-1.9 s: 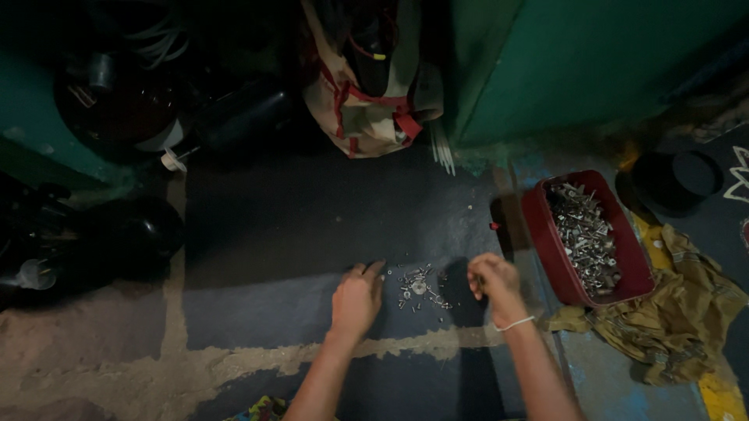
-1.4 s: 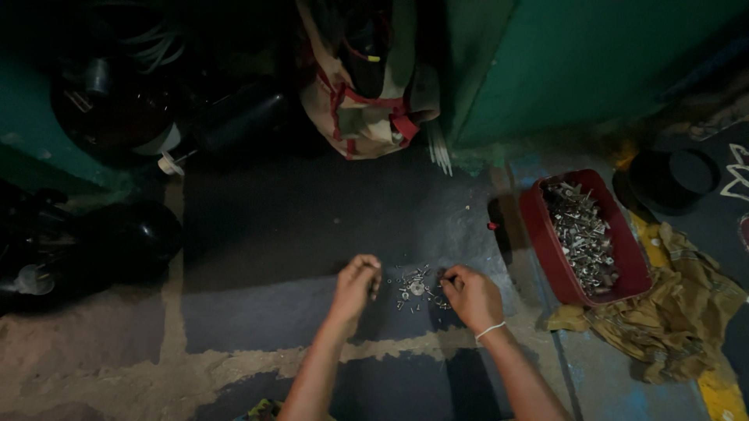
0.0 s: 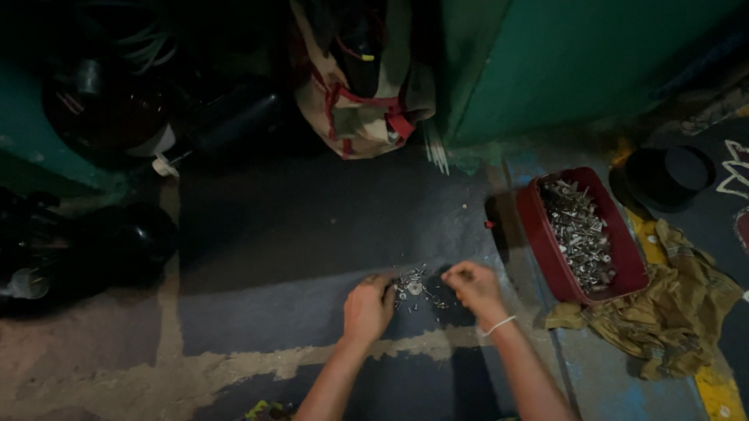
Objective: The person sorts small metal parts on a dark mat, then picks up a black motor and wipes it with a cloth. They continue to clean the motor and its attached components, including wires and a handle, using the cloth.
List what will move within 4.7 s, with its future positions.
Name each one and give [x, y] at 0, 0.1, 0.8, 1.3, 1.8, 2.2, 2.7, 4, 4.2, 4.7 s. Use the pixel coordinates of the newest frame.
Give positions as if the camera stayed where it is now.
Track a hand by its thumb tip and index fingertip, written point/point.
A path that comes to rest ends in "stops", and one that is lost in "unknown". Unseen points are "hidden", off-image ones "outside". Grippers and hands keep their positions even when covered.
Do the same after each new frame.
left hand: [392, 287]/[393, 274] [391, 286]/[394, 276] [396, 300]/[389, 292] [385, 277]/[390, 281] [401, 302]/[403, 289] [411, 306]/[411, 298] [412, 307]/[409, 299] [419, 301]/[425, 302] [426, 316]/[430, 300] [426, 323]/[422, 303]
right hand: [447, 276]/[449, 277] [457, 268]/[459, 270] [454, 275]/[457, 279] [439, 294]/[443, 291] [433, 322]/[425, 320] [438, 303]/[438, 295] [438, 306]/[437, 298] [448, 296]/[451, 295] [450, 299]/[451, 296] [443, 302]/[442, 297]

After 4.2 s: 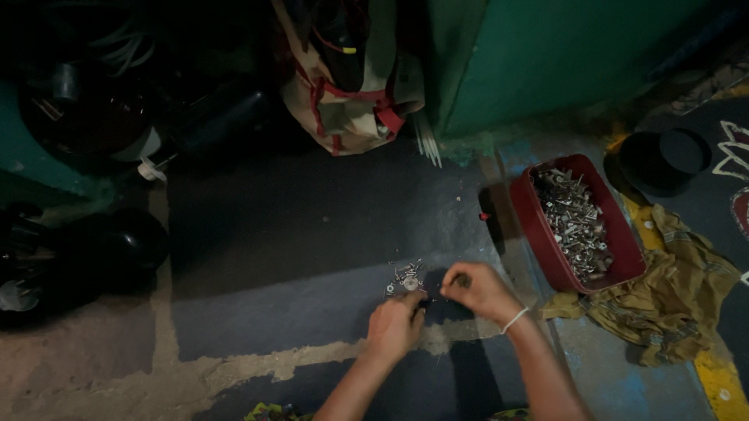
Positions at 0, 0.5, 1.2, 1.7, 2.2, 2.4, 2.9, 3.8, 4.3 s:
left hand: [420, 311]/[425, 295] [421, 318]/[416, 298] [386, 274]/[386, 276] [403, 303]/[402, 295] [413, 303]/[414, 293] [413, 303]/[421, 285] [416, 304]/[413, 296] [412, 295]/[412, 291] [391, 294]/[390, 287]
right hand: [444, 293]/[446, 290] [437, 296]/[436, 291] [425, 291]/[424, 288] [432, 288]/[434, 279] [444, 274]/[443, 272] [431, 294]/[434, 287] [442, 271]/[443, 274] [425, 288]/[425, 278] [420, 290]/[423, 281]

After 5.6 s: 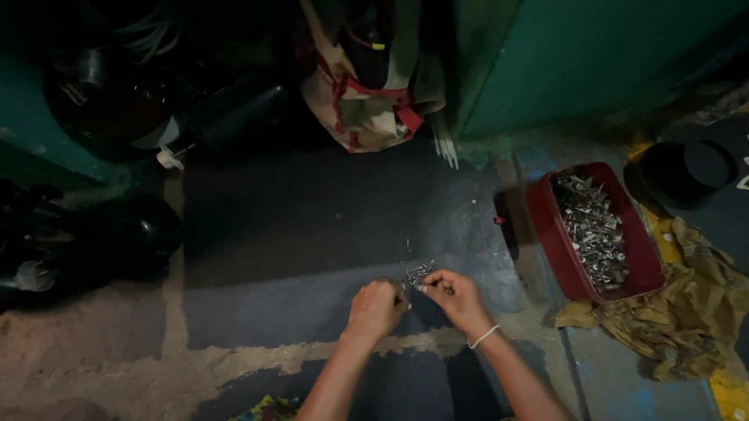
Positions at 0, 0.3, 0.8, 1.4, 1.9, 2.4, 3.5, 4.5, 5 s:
left hand: [405, 307]/[400, 301] [405, 309]/[401, 304] [406, 312]/[405, 309] [403, 313]/[402, 312] [407, 316]/[403, 315] [403, 308]/[399, 309] [398, 303]/[397, 298] [384, 273]/[385, 275] [394, 302]/[391, 298]
right hand: [424, 290]/[424, 284] [422, 296]/[426, 285] [428, 294]/[433, 280] [427, 297]/[435, 296] [442, 274]/[445, 269] [445, 275]/[443, 276] [442, 289]/[442, 289] [417, 296]/[410, 277] [422, 295]/[417, 281]

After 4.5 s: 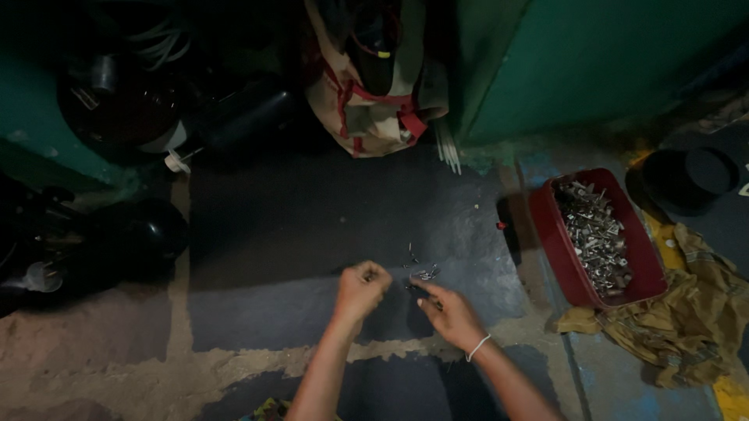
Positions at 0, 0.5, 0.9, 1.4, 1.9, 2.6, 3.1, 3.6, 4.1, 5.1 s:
bunch of small metal screws and washers: [423, 276] [424, 276] [424, 278] [425, 280] [424, 278] [444, 291] stops
left hand: [388, 277]/[389, 279] [399, 307]/[396, 302] [398, 307]/[394, 306] [408, 296]/[405, 282] [409, 286]/[404, 280] [414, 297]/[410, 295] [489, 350]/[497, 314] [484, 324]/[459, 268] [468, 292]/[429, 241] [420, 329]/[417, 296]
right hand: [421, 301]/[414, 281] [426, 300]/[421, 285] [439, 286]/[438, 288] [432, 298]/[438, 293] [428, 298]/[430, 294] [468, 268]/[457, 277] [457, 283]/[444, 292] [548, 248]/[544, 261] [589, 253]/[590, 248] [473, 294]/[475, 284]

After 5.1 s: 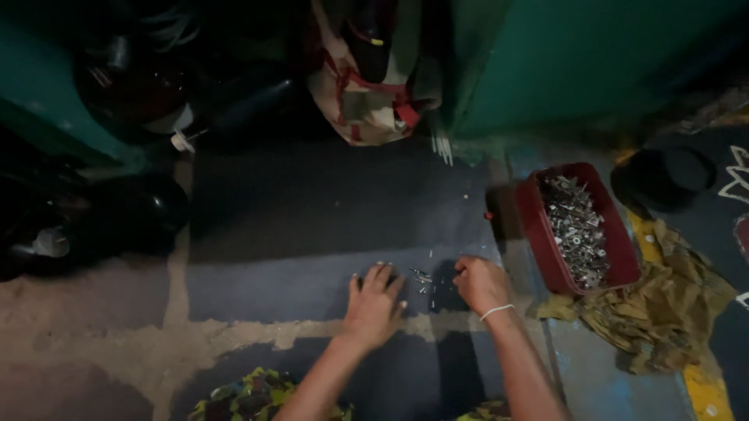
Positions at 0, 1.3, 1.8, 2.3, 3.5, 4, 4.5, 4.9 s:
bunch of small metal screws and washers: [424, 282] [424, 282] [411, 274] [410, 272] [426, 288] stops
left hand: [403, 306]/[401, 276] [388, 279]/[392, 252] [386, 287]/[398, 257] [382, 284]/[391, 267] [402, 287]/[405, 275] [391, 269]/[396, 272] [400, 288]/[399, 286] [395, 301]/[397, 291]
right hand: [456, 278]/[458, 268] [434, 269]/[433, 266] [416, 278]/[420, 271] [416, 278]/[416, 269] [447, 260]/[446, 262] [427, 288]/[431, 282] stops

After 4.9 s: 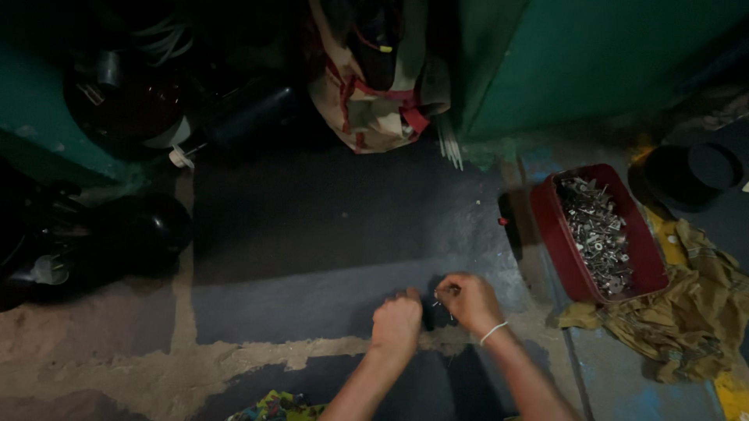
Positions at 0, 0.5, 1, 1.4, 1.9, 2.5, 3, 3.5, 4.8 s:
bunch of small metal screws and washers: [438, 303] [442, 307] [438, 306] [442, 308] [446, 310] [448, 307] [468, 285] [433, 307] hidden
left hand: [408, 312]/[409, 302] [413, 295]/[408, 297] [424, 300]/[426, 296] [427, 306]/[428, 301] [410, 286]/[396, 292] [437, 314]/[440, 293] [436, 311]/[435, 302] [425, 288]/[428, 290] unknown
right hand: [438, 294]/[440, 293] [471, 269]/[472, 274] [444, 306]/[449, 295] [446, 309]/[456, 304] [470, 275]/[470, 275] [454, 311]/[453, 309] [464, 263]/[460, 281] [441, 281]/[425, 293] [394, 363]/[413, 297]

